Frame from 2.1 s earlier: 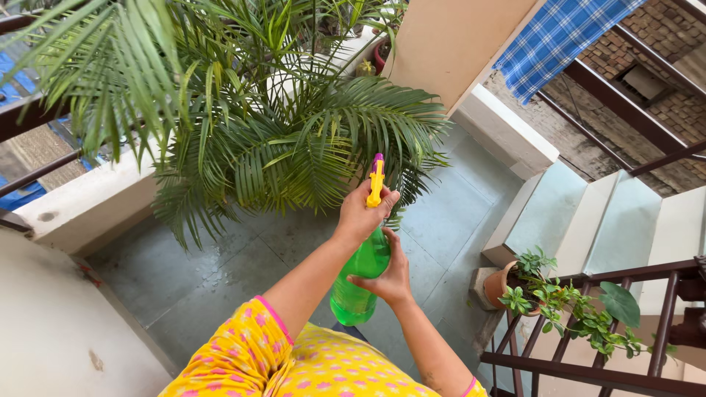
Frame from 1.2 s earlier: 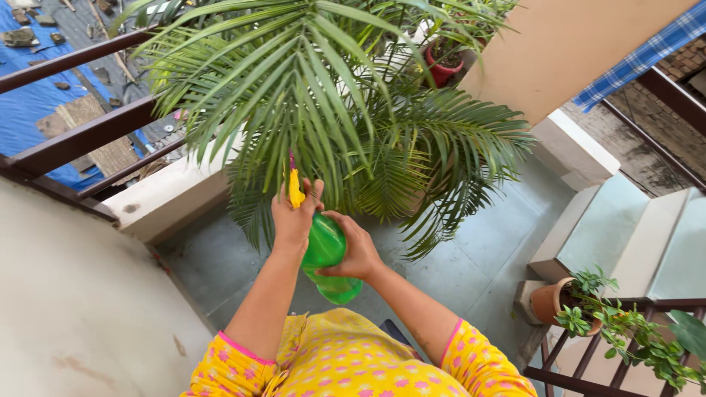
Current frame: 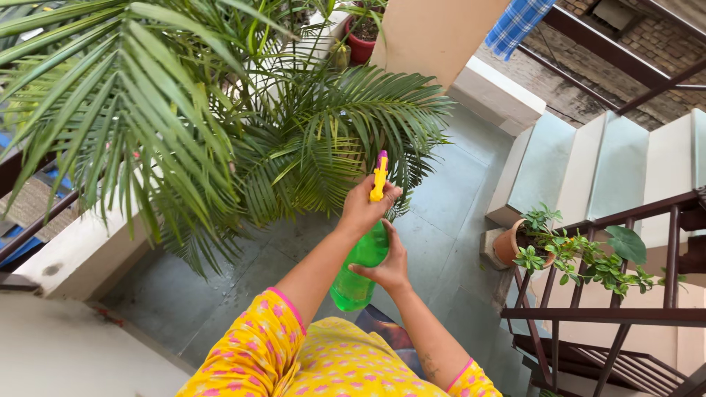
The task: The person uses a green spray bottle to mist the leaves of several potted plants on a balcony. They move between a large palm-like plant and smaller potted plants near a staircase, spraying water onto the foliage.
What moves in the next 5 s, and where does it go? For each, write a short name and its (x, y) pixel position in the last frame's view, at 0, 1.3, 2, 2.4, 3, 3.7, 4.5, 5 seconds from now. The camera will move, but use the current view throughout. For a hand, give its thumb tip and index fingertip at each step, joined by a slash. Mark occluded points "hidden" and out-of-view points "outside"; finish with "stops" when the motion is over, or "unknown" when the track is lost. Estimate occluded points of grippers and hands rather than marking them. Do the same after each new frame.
green spray bottle with yellow and purple nozzle: (365, 248) (368, 241) (395, 238) (405, 237) (365, 240) (300, 241) (267, 262) (305, 255)
left hand: (398, 192)/(389, 191) (372, 274)/(348, 215) (391, 275)/(377, 214) (401, 276)/(388, 215) (373, 276)/(342, 219) (323, 273)/(274, 227) (301, 290)/(240, 252) (327, 294)/(281, 239)
right hand: (353, 266)/(381, 221) (372, 163)/(375, 166) (414, 166)/(417, 164) (426, 167)/(427, 167) (356, 168)/(360, 172) (260, 177)/(265, 176) (211, 213)/(223, 207) (274, 200)/(281, 194)

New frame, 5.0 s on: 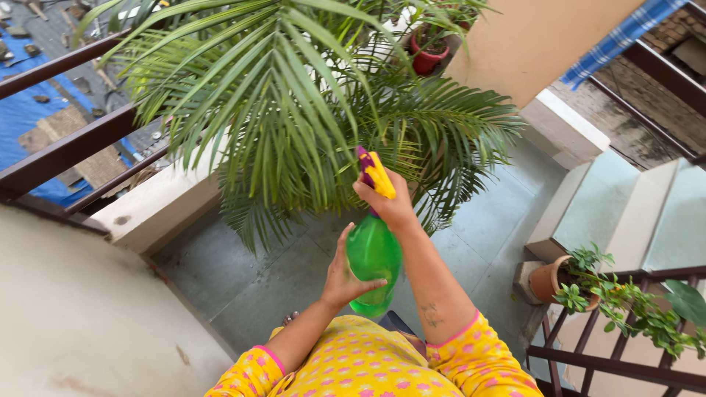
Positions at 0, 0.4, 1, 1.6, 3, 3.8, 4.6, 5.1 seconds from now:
green spray bottle with yellow and purple nozzle: (373, 243) (411, 227) (392, 224) (357, 235) (326, 294) (335, 302) (342, 261) (383, 232)
left hand: (385, 284)/(350, 225) (409, 278)/(379, 209) (396, 277)/(356, 200) (362, 296)/(330, 211) (334, 343)/(298, 257) (344, 347)/(309, 265) (343, 311)/(319, 232) (378, 283)/(363, 203)
right hand: (357, 186)/(362, 182) (406, 192)/(413, 184) (378, 212)/(391, 185) (335, 193)/(352, 189) (312, 228)/(323, 230) (316, 253)/(327, 249) (343, 193)/(348, 186) (394, 155)/(397, 152)

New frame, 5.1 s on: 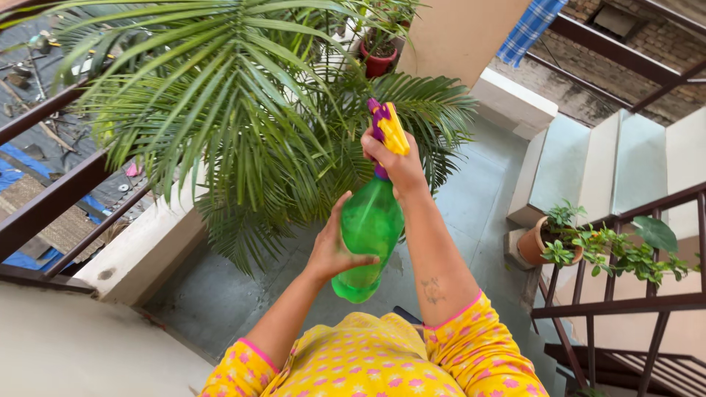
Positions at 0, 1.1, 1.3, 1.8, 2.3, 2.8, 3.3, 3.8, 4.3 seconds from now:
green spray bottle with yellow and purple nozzle: (371, 214) (411, 195) (410, 201) (423, 210) (433, 211) (410, 225) (378, 239) (354, 248) (345, 253)
left hand: (376, 263)/(347, 193) (420, 168)/(376, 131) (407, 139)/(401, 140) (423, 148)/(416, 157) (441, 155)/(433, 164) (403, 165)/(399, 174) (352, 187)/(351, 191) (315, 203)/(317, 211) (301, 209)/(304, 216)
right hand: (365, 141)/(368, 139) (413, 234)/(433, 186) (411, 238)/(430, 196) (423, 246)/(441, 207) (428, 247)/(449, 211) (413, 259)/(429, 218) (394, 272)/(397, 228) (376, 278)/(371, 234) (370, 281)/(364, 236)

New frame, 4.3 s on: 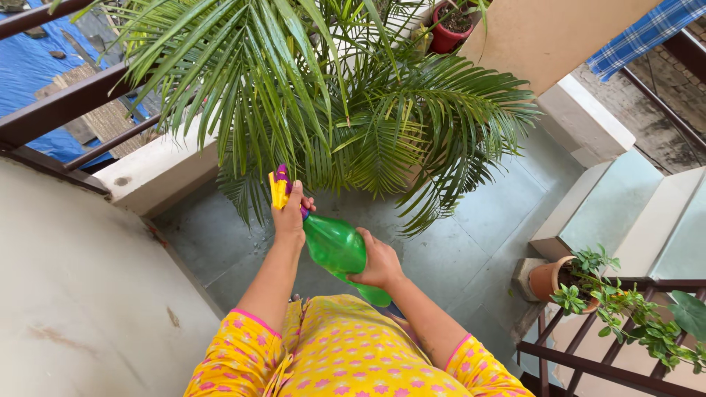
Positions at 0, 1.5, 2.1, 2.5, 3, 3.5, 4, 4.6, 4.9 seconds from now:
green spray bottle with yellow and purple nozzle: (332, 241) (371, 255) (354, 256) (332, 250) (280, 228) (229, 214) (236, 222) (282, 243) (318, 256)
left hand: (299, 182)/(300, 190) (349, 198)/(350, 204) (323, 202)/(324, 211) (295, 195)/(297, 205) (232, 164)/(237, 178) (160, 149)/(169, 157) (182, 160)/(185, 163) (245, 181)/(246, 189) (291, 192)/(294, 200)
right hand: (349, 278)/(357, 230) (383, 291)/(395, 245) (371, 291)/(377, 246) (351, 284)/(355, 237) (304, 264)/(310, 209) (263, 252)/(267, 191) (264, 260)/(270, 204) (301, 280)/(310, 227) (333, 294)/(346, 242)

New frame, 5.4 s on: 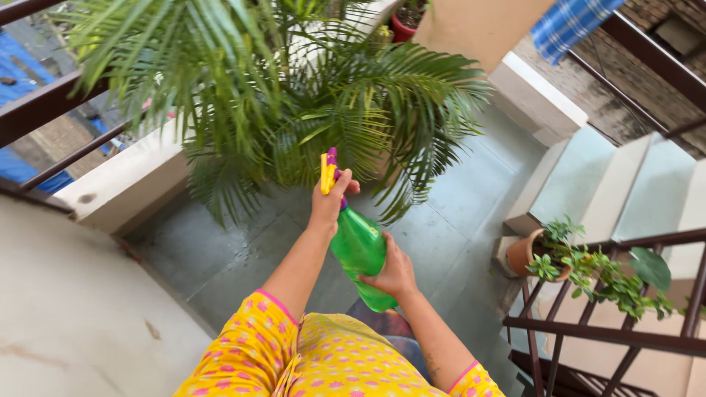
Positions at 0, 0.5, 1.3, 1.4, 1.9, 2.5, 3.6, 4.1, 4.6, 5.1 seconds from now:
green spray bottle with yellow and purple nozzle: (356, 239) (406, 235) (421, 250) (422, 251) (426, 243) (440, 251) (356, 249) (301, 259) (269, 258) (251, 255)
left hand: (347, 173)/(346, 177) (418, 168)/(413, 174) (426, 187)/(423, 191) (424, 189)/(421, 198) (427, 180)/(423, 192) (444, 189)/(440, 198) (325, 189)/(326, 199) (253, 208)/(254, 216) (215, 211)/(218, 222) (194, 212)/(199, 220)
right hand: (359, 277)/(385, 230) (397, 271)/(430, 233) (419, 286)/(444, 250) (422, 286)/(445, 249) (426, 279)/(449, 242) (437, 284)/(461, 249) (373, 283)/(380, 237) (327, 289)/(322, 240) (299, 284)/(290, 236) (282, 282)/(273, 235)

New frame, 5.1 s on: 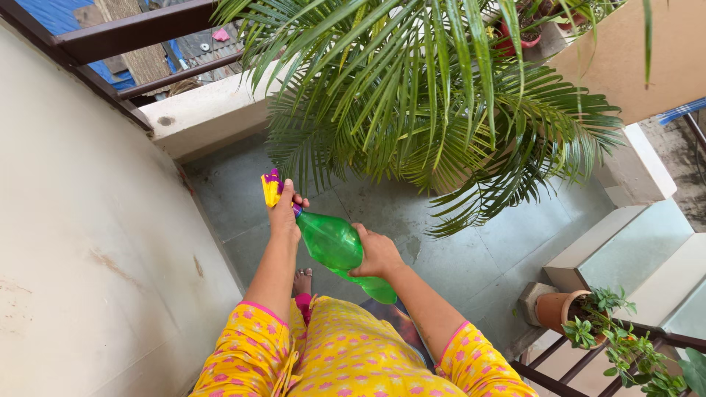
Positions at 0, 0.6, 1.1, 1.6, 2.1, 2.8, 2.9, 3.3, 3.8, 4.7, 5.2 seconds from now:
green spray bottle with yellow and purple nozzle: (329, 239) (335, 252) (355, 263) (354, 275) (355, 262) (409, 228) (439, 221) (558, 204) (553, 206) (583, 146) (560, 167)
left hand: (289, 180)/(290, 188) (298, 198)/(300, 201) (324, 208)/(323, 212) (313, 223)/(313, 229) (316, 204)/(318, 211) (413, 234)/(401, 153) (421, 267)/(424, 173) (489, 265)/(505, 170) (476, 245)/(505, 172) (529, 199)/(532, 126) (516, 213)/(526, 145)
right hand: (351, 276)/(353, 226) (357, 286)/(358, 238) (373, 299)/(378, 251) (378, 308)/(376, 262) (374, 297)/(378, 246) (396, 269)/(427, 219) (418, 268)/(458, 217) (531, 272)/(564, 198) (679, 165)/(667, 136) (697, 45)/(684, 47) (648, 92)/(642, 94)

